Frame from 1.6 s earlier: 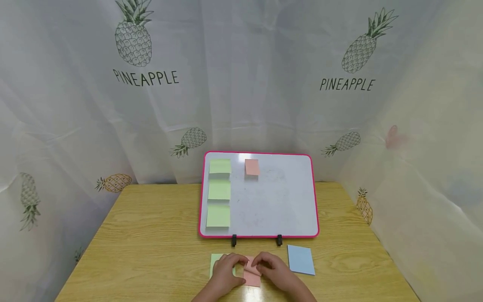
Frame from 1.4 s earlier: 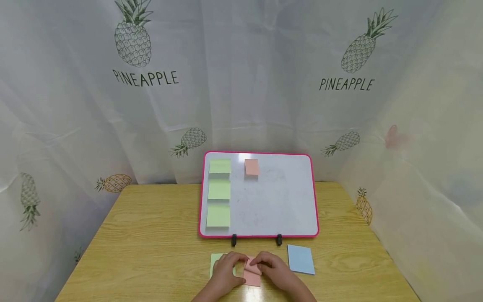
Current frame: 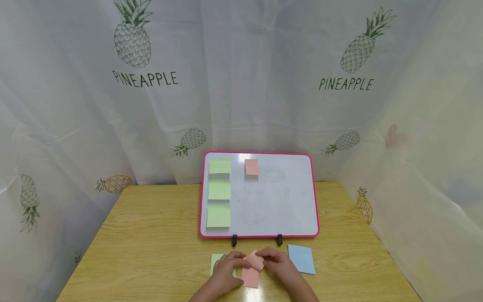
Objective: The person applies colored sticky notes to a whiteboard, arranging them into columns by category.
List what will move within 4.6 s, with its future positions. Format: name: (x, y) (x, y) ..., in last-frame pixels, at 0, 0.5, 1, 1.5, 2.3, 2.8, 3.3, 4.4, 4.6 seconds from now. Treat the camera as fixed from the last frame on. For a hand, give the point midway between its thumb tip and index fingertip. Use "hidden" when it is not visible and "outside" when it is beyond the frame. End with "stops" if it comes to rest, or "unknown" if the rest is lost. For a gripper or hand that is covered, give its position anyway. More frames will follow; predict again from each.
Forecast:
pink sticky note: (254, 261) (254, 257) (253, 253) (254, 248) (258, 237) (259, 216) (253, 192) stops
left hand: (248, 281) (248, 281) (248, 280) (248, 279) (248, 269) (246, 234) (240, 199) (250, 195) (250, 195)
right hand: (260, 263) (258, 263) (257, 252) (260, 245) (264, 231) (265, 210) (262, 197) (259, 199) (258, 199)

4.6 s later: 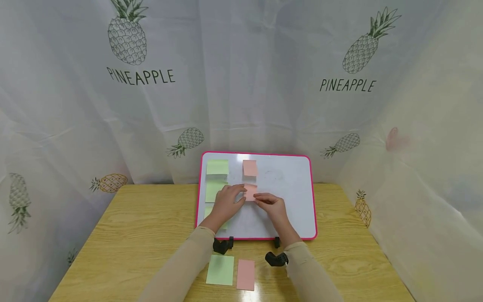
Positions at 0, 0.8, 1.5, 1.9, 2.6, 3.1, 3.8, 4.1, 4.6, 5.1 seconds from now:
left hand: (248, 197) (249, 199) (250, 200) (247, 201) (248, 211) (246, 228) (246, 259) (245, 273) (244, 276) (244, 277)
right hand: (256, 201) (256, 197) (256, 193) (259, 194) (256, 209) (254, 232) (250, 263) (250, 272) (247, 282) (246, 283)

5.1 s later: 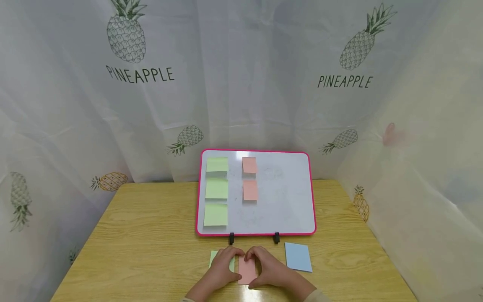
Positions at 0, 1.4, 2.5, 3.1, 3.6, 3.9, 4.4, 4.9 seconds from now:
pink sticky note: (247, 269) (247, 263) (251, 251) (253, 246) (254, 239) stops
right hand: (247, 278) (250, 267) (251, 251) (255, 244) (257, 236) (257, 234) (259, 233) (259, 230)

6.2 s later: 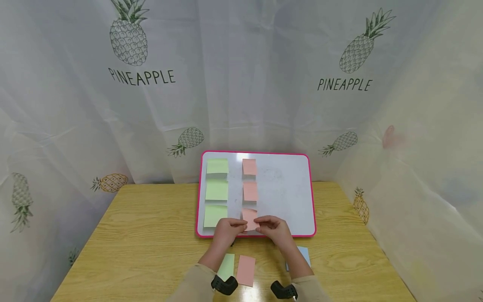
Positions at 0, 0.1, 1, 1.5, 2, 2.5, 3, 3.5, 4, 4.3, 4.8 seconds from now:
right hand: (257, 228) (257, 228) (257, 226) (255, 224) (254, 222) (255, 223) (254, 222) (259, 223) (265, 230) (275, 239) (292, 255)

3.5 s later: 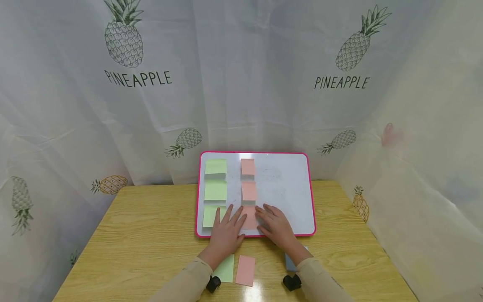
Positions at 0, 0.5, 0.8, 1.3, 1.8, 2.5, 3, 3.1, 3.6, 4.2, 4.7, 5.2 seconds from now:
blue sticky note: hidden hidden hidden (298, 258) (298, 258) (284, 262) (278, 264) (277, 264) (273, 267) (272, 267) (273, 265) (274, 263)
blue sticky note pad: (292, 261) (292, 261) (292, 261) (292, 261) (300, 264) (286, 270) (278, 271) (277, 272) (273, 274) (271, 276) stops
right hand: (258, 223) (264, 229) (274, 238) (291, 254) (296, 268) (285, 277) (279, 281) (278, 282) (275, 283) (276, 280) (278, 271) (281, 266)

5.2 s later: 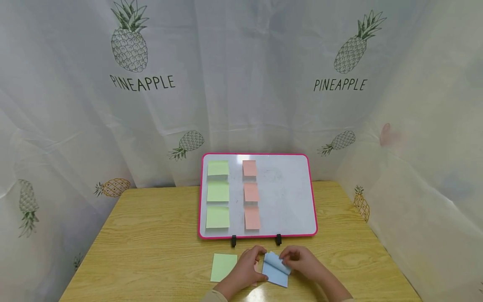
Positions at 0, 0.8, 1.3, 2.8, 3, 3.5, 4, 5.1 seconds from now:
blue sticky note: (277, 263) (279, 256) (280, 255) (281, 246) (281, 243) (283, 231) (283, 219) (284, 175)
left hand: (269, 271) (269, 272) (270, 272) (269, 273) (269, 272) (270, 271) (276, 262) (267, 186)
right hand: (284, 265) (284, 262) (283, 258) (287, 247) (287, 244) (289, 232) (291, 219) (296, 171)

